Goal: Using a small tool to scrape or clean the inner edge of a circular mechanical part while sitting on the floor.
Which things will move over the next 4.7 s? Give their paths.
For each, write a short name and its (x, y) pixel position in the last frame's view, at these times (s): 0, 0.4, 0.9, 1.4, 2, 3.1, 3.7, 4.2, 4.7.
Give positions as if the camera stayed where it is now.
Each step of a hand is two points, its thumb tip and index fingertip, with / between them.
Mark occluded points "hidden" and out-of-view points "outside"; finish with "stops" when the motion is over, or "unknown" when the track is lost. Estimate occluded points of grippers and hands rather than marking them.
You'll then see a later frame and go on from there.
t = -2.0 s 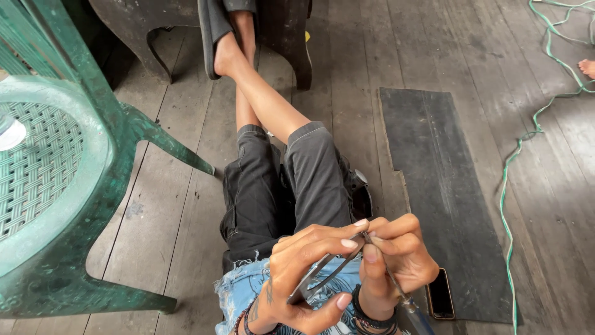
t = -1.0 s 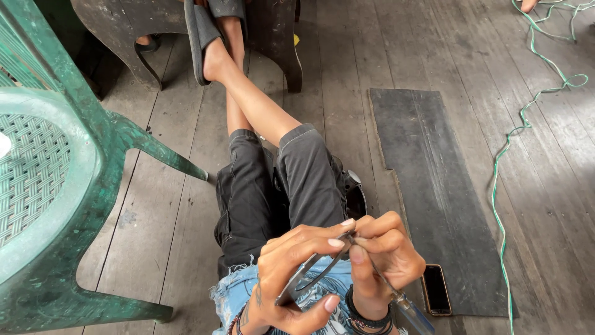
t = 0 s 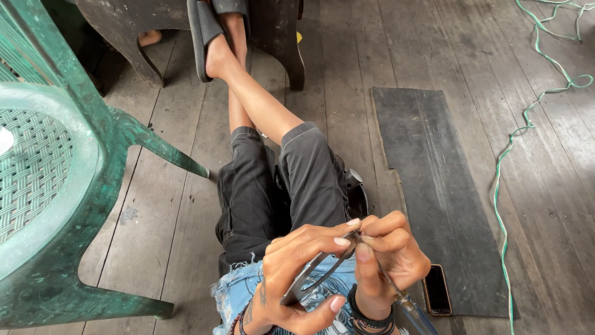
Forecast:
blue-handled screwdriver: (396, 290) (396, 289) (395, 289) (392, 289) (384, 287) (389, 289) (395, 283) (397, 285) (400, 288)
left hand: (338, 299)/(343, 244) (334, 301)/(345, 242) (336, 300)/(344, 241) (339, 300)/(345, 241) (334, 301)/(342, 236) (335, 304)/(343, 240) (340, 304)/(349, 242) (341, 294)/(351, 243) (340, 282)/(351, 247)
right hand: (361, 250)/(367, 256) (363, 248)/(369, 253) (361, 249)/(368, 254) (362, 247)/(371, 250) (357, 244)/(366, 247) (357, 251)/(365, 253) (371, 236)/(376, 241) (372, 245)/(377, 248) (371, 248)/(375, 252)

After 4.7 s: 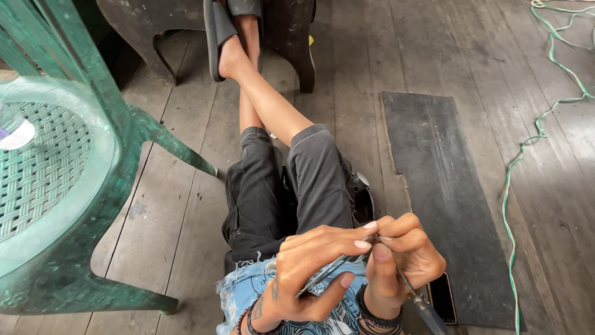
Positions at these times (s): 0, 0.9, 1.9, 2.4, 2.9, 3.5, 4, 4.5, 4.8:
flat metal ring: (333, 266) (335, 266) (333, 239) (328, 238) (324, 238) (332, 250) (338, 254) (338, 259) (342, 259)
blue-handled screwdriver: (410, 289) (410, 289) (422, 282) (426, 275) (406, 267) (434, 270) (434, 273) (422, 280) (426, 280)
left hand: (351, 281)/(363, 247) (346, 276)/(363, 247) (325, 257)/(342, 198) (325, 255)/(334, 199) (324, 256)/(333, 199) (340, 278)/(353, 218) (353, 292)/(358, 224) (353, 294)/(362, 226) (355, 295)/(365, 229)
right hand: (381, 249)/(385, 253) (380, 247)/(384, 252) (381, 239)/(390, 241) (406, 239)/(421, 210) (364, 241)/(368, 228) (385, 239)/(394, 238) (382, 242)/(392, 243) (376, 246)/(392, 252) (381, 243)/(395, 250)

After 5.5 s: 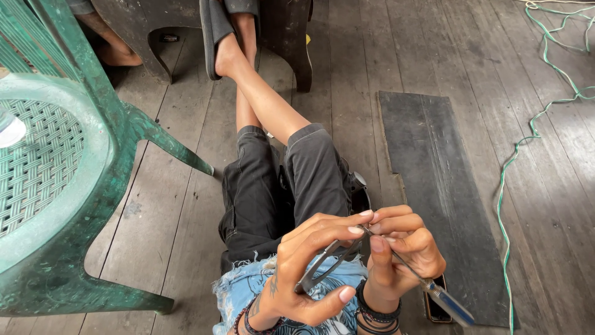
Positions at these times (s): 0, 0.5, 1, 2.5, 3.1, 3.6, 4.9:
blue-handled screwdriver: (420, 278) (420, 282) (418, 277) (414, 278) (419, 279) (417, 279) (404, 280)
left hand: (348, 292)/(360, 232) (345, 290)/(354, 235) (352, 298)/(353, 240) (344, 292)/(344, 233) (352, 295)/(356, 235) (349, 294)/(352, 230) (345, 295)/(347, 234)
right hand: (374, 240)/(391, 250) (364, 246)/(382, 259) (364, 244)/(384, 253) (353, 246)/(376, 260) (363, 244)/(383, 256) (356, 244)/(378, 257) (354, 247)/(372, 256)

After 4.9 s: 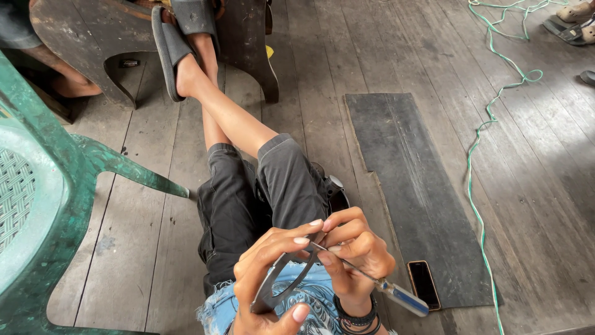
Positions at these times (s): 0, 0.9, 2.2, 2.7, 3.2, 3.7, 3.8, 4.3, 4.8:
flat metal ring: (285, 275) (289, 277) (300, 278) (292, 279) (291, 280) (294, 283) (294, 283) (290, 285) (288, 284)
blue-handled screwdriver: (371, 279) (370, 283) (371, 286) (370, 291) (374, 288) (373, 288) (372, 288) stops
left hand: (310, 304)/(309, 242) (307, 304)/(310, 246) (324, 303)/(326, 253) (318, 302)/(318, 254) (319, 306)/(321, 257) (324, 313)/(321, 263) (326, 313)/(320, 263) (320, 315)/(318, 263) (316, 315)/(316, 259)
right hand: (322, 253)/(339, 260) (335, 261)/(345, 254) (338, 259)/(344, 255) (330, 269)/(333, 269) (329, 268)/(332, 267) (331, 268)/(338, 269) (333, 265)/(337, 266) (327, 275)/(333, 275) (326, 270)/(329, 272)

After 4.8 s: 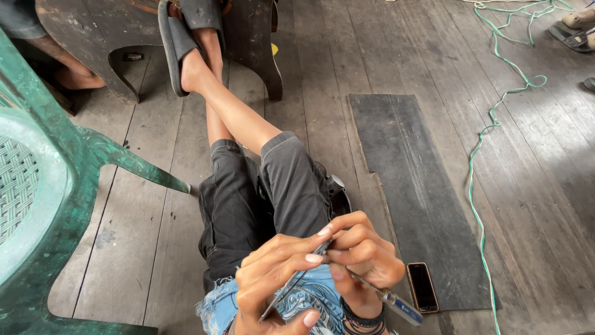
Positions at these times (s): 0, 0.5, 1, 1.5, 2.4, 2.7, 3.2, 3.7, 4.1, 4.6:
flat metal ring: (294, 281) (292, 281) (298, 262) (298, 268) (298, 271) stops
blue-handled screwdriver: (374, 289) (373, 283) (379, 279) (381, 281) (384, 281) (386, 283) stops
left hand: (321, 313)/(323, 258) (311, 306)/(321, 257) (296, 277)/(316, 236) (301, 284)/(317, 243) (303, 287)/(321, 250) (304, 290)/(321, 254) (302, 289)/(321, 251) (301, 289)/(320, 254) (302, 289)/(321, 254) (305, 290)/(325, 255)
right hand: (332, 268)/(334, 271) (324, 272)/(331, 273) (346, 259)/(345, 253) (337, 256)/(342, 258) (343, 259)/(347, 260) (345, 259)/(350, 263) (340, 262)/(342, 264) (342, 261)/(345, 265) (341, 262)/(342, 264) (348, 259)/(352, 260)

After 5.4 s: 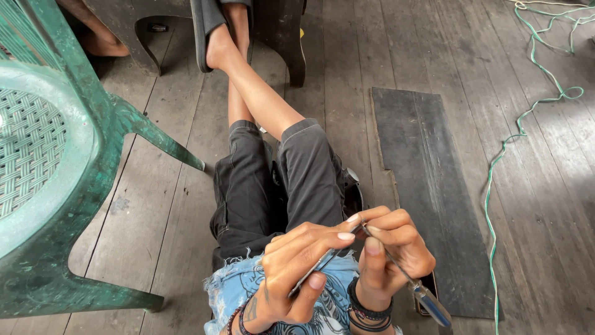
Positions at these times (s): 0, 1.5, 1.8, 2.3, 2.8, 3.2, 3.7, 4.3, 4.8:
blue-handled screwdriver: (407, 276) (401, 280) (403, 281) (406, 282) (403, 279) (404, 278) (401, 280) (401, 280) (395, 272)
right hand: (370, 240)/(371, 242) (357, 245)/(360, 251) (362, 245)/(364, 251) (359, 247)/(361, 253) (355, 244)/(359, 251) (361, 241)/(362, 247) (366, 237)/(370, 242) (368, 237)/(369, 241) (368, 227)/(369, 226)

